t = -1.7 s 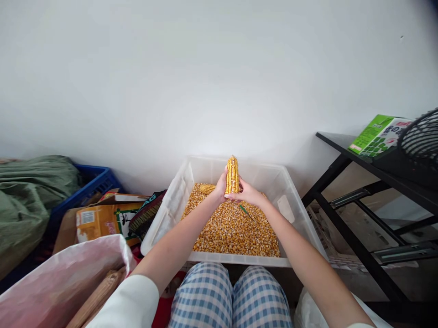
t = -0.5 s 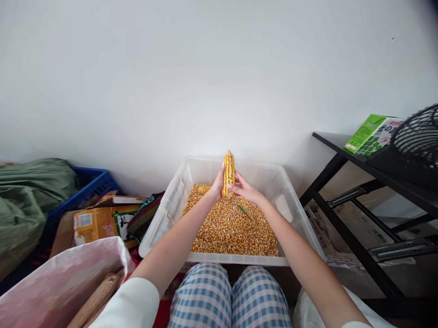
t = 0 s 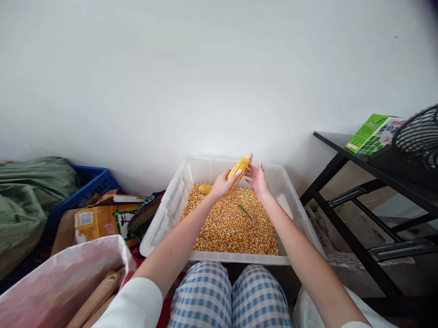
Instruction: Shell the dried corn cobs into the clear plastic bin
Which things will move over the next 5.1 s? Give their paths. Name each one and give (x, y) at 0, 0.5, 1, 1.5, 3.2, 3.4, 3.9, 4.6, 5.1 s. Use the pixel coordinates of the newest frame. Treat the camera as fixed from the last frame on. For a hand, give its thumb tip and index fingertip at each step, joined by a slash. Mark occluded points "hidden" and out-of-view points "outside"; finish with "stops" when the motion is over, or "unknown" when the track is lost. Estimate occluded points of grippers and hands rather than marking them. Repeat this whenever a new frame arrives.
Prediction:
dried yellow corn cob: (238, 171) (238, 175) (237, 175) (231, 172) (226, 171) (222, 169) (221, 174) (236, 174) (239, 178)
left hand: (238, 174)/(237, 178) (237, 172)/(240, 177) (236, 171)/(239, 177) (229, 167)/(234, 174) (220, 164)/(232, 170) (216, 163)/(230, 169) (213, 162)/(227, 171) (243, 180)/(240, 175) (244, 186)/(242, 179)
right hand: (261, 165)/(246, 165) (245, 176)/(242, 167) (241, 177)/(236, 170) (235, 182)/(232, 173) (234, 179)/(231, 171) (232, 185)/(229, 171) (229, 190)/(226, 176) (251, 168)/(248, 160) (251, 171)/(246, 163)

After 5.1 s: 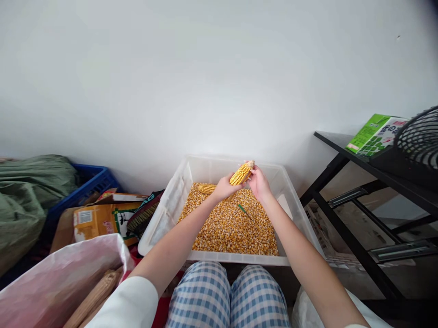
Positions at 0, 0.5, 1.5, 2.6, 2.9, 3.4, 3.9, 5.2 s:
dried yellow corn cob: (239, 178) (239, 179) (240, 183) (239, 185) (240, 185) (245, 186) (253, 190) (252, 186)
left hand: (244, 186)/(242, 178) (246, 187)/(244, 180) (250, 187)/(249, 184) (250, 188)/(250, 186) (250, 190)/(252, 185) (245, 196)/(244, 181) (258, 202)/(252, 194) (251, 184)/(251, 184)
right hand: (251, 171)/(246, 163) (252, 167)/(247, 164) (246, 172)/(246, 164) (243, 175)/(246, 164) (248, 172)/(249, 163) (270, 166)/(262, 173) (275, 165)/(265, 172) (271, 170)/(256, 174)

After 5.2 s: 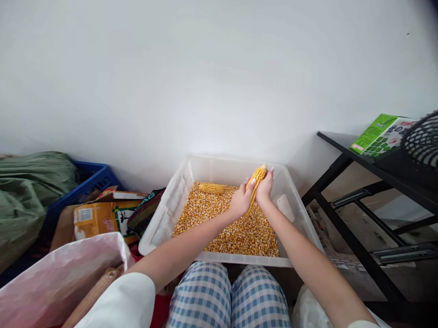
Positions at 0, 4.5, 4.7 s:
dried yellow corn cob: (254, 186) (239, 185) (242, 182)
right hand: (273, 170)/(258, 173) (256, 172)/(245, 169) (263, 166)/(247, 168)

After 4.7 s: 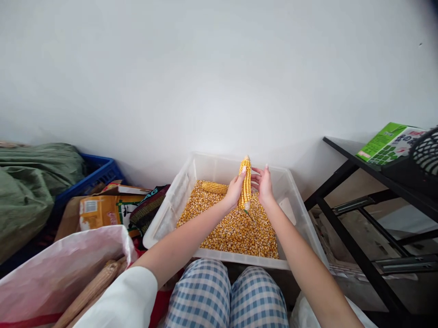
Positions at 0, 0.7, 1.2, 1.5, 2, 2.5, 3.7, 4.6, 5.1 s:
dried yellow corn cob: (245, 183) (248, 182) (248, 187) (251, 188) (250, 183) (252, 188) (256, 190) (257, 192) (257, 195)
left hand: (245, 172)/(252, 176) (250, 178)/(248, 186) (248, 174)/(257, 179) (248, 177)/(255, 183) (252, 180)/(249, 187) (249, 176)/(252, 184) (261, 188)/(252, 190) (261, 191)/(251, 191) (259, 182)/(261, 190)
right hand: (267, 168)/(251, 169) (261, 175)/(251, 172) (266, 172)/(253, 170) (269, 172)/(255, 175) (266, 170)/(253, 176) (268, 169)/(254, 172) (279, 174)/(270, 176) (285, 176)/(275, 179) (285, 170)/(273, 176)

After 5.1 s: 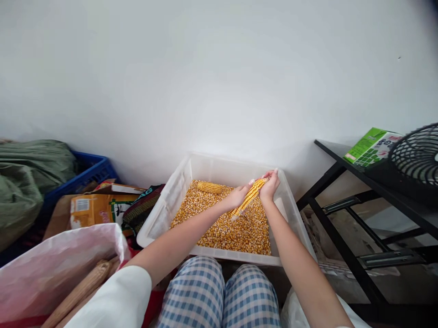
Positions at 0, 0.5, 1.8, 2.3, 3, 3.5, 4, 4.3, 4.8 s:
dried yellow corn cob: (250, 195) (249, 192) (254, 195) (250, 190) (249, 185) stops
left hand: (252, 182)/(254, 190) (252, 203)/(251, 195) (256, 208)/(254, 200) (250, 203)/(244, 193) (256, 198)/(247, 190) (246, 203)/(242, 193) (254, 200)/(248, 193) (251, 203)/(243, 191) (258, 208)/(256, 197)
right hand: (277, 171)/(266, 177) (285, 172)/(271, 174) (285, 172)/(273, 176) (274, 175)/(261, 176) (270, 166)/(257, 172) (279, 177)/(263, 176) (273, 166)/(260, 170) (269, 171)/(254, 174) (273, 166)/(262, 172)

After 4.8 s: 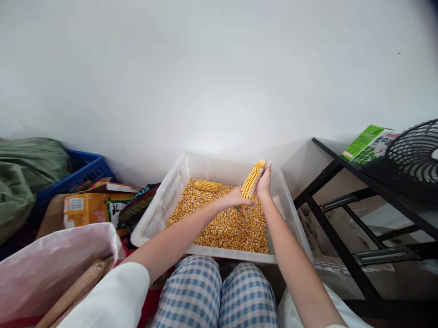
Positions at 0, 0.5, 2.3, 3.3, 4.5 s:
left hand: (256, 207)/(254, 196) (248, 194)/(243, 187) (246, 198)/(246, 185) (245, 199)/(245, 188) (245, 196)/(240, 187)
right hand: (272, 165)/(260, 171) (260, 164)/(254, 170) (274, 173)/(262, 175) unknown

